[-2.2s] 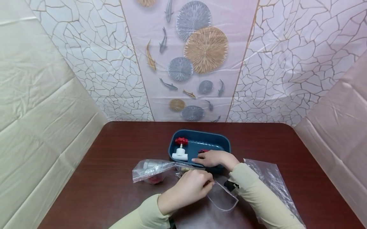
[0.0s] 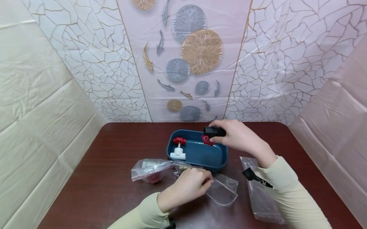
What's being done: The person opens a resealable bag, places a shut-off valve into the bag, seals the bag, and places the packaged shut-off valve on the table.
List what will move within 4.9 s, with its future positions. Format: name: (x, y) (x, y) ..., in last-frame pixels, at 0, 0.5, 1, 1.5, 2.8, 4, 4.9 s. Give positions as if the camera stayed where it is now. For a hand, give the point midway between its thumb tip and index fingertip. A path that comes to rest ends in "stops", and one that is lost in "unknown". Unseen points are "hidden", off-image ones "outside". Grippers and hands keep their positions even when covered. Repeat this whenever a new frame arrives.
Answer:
black valve with red handwheel: (213, 134) (216, 143) (224, 162) (223, 171) (219, 187) (222, 187) (223, 180)
clear resealable bag: (221, 190) (222, 190) (223, 184) (218, 180) (216, 191) (222, 187) (225, 182)
left hand: (215, 180) (217, 179) (214, 174) (216, 169) (219, 176) (216, 181) (218, 173)
right hand: (213, 135) (215, 144) (222, 162) (223, 173) (221, 186) (234, 183) (243, 177)

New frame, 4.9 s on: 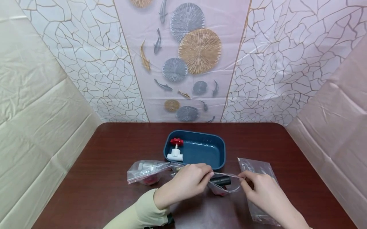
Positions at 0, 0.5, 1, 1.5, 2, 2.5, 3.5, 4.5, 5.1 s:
clear resealable bag: (222, 184) (223, 184) (224, 185) (224, 186) (222, 185) (222, 186) (213, 185) (217, 186) (221, 185)
left hand: (216, 175) (218, 177) (219, 185) (214, 184) (211, 182) (209, 184) (215, 183) (215, 185) (211, 183)
right hand: (241, 179) (243, 178) (242, 179) (240, 187) (244, 186) (244, 190) (217, 183) (225, 183) (237, 182)

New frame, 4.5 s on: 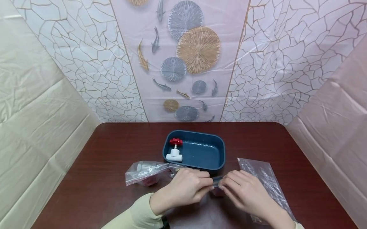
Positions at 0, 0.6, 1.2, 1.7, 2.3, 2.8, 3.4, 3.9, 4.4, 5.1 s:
clear resealable bag: (217, 186) (221, 187) (221, 188) (221, 188) (225, 189) (223, 187) (221, 184) stops
clear resealable bag: (264, 187) (264, 187) (264, 187) (264, 187) (264, 187) (264, 187) (265, 191) (265, 190) (271, 189) (280, 193)
left hand: (214, 186) (211, 184) (210, 181) (212, 181) (227, 180) (256, 189) (270, 219) (266, 219) (273, 202) (274, 187)
right hand: (224, 184) (237, 183) (241, 180) (243, 182) (260, 179) (283, 188) (281, 215) (279, 217) (290, 203) (284, 203)

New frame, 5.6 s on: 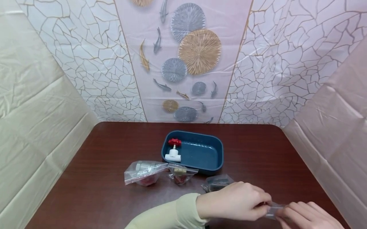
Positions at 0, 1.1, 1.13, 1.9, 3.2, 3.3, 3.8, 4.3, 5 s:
clear resealable bag: (275, 211) (195, 190) (195, 190) (179, 184) (183, 178) (183, 179) (181, 180) stops
left hand: (269, 205) (200, 177) (199, 176) (173, 160) (174, 167) (172, 168) (168, 168) (170, 170) (171, 170)
right hand: (279, 214) (205, 186) (204, 187) (189, 205) (201, 166) (200, 166) (201, 150) (181, 136) (172, 155)

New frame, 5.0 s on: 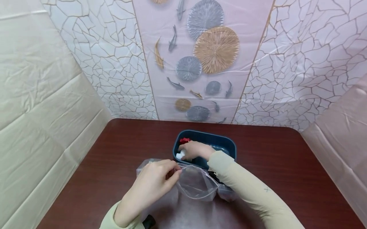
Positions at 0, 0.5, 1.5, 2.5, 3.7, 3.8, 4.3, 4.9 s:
white valve with red handwheel: (183, 150) (183, 150) (186, 151) (188, 143) (204, 116) (206, 115) (197, 143) (188, 181)
clear resealable bag: (197, 184) (196, 185) (196, 187) (196, 187) (197, 189) (197, 189) (197, 190) (197, 197)
left hand: (184, 172) (183, 174) (183, 174) (183, 174) (184, 175) (184, 175) (184, 175) (180, 178)
right hand: (183, 155) (184, 155) (183, 149) (190, 144) (206, 121) (208, 120) (198, 149) (190, 183)

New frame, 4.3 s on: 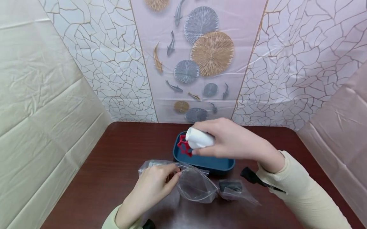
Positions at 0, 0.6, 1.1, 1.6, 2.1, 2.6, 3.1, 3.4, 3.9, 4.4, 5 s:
white valve with red handwheel: (195, 140) (188, 176) (192, 185) (193, 196) (195, 201) (196, 201) (197, 200) (197, 201) (197, 202) (201, 203) (204, 199)
clear resealable bag: (196, 187) (196, 194) (188, 193) (194, 197) (196, 204) (199, 203) (200, 201) (200, 201) (200, 201) (201, 202) (203, 197)
left hand: (184, 173) (180, 176) (184, 176) (192, 183) (193, 191) (193, 188) (195, 189) (193, 197) (187, 198) (185, 196) (186, 188)
right hand: (197, 147) (190, 179) (196, 187) (196, 194) (201, 200) (200, 194) (213, 197) (218, 200) (221, 202) (224, 195) (228, 187)

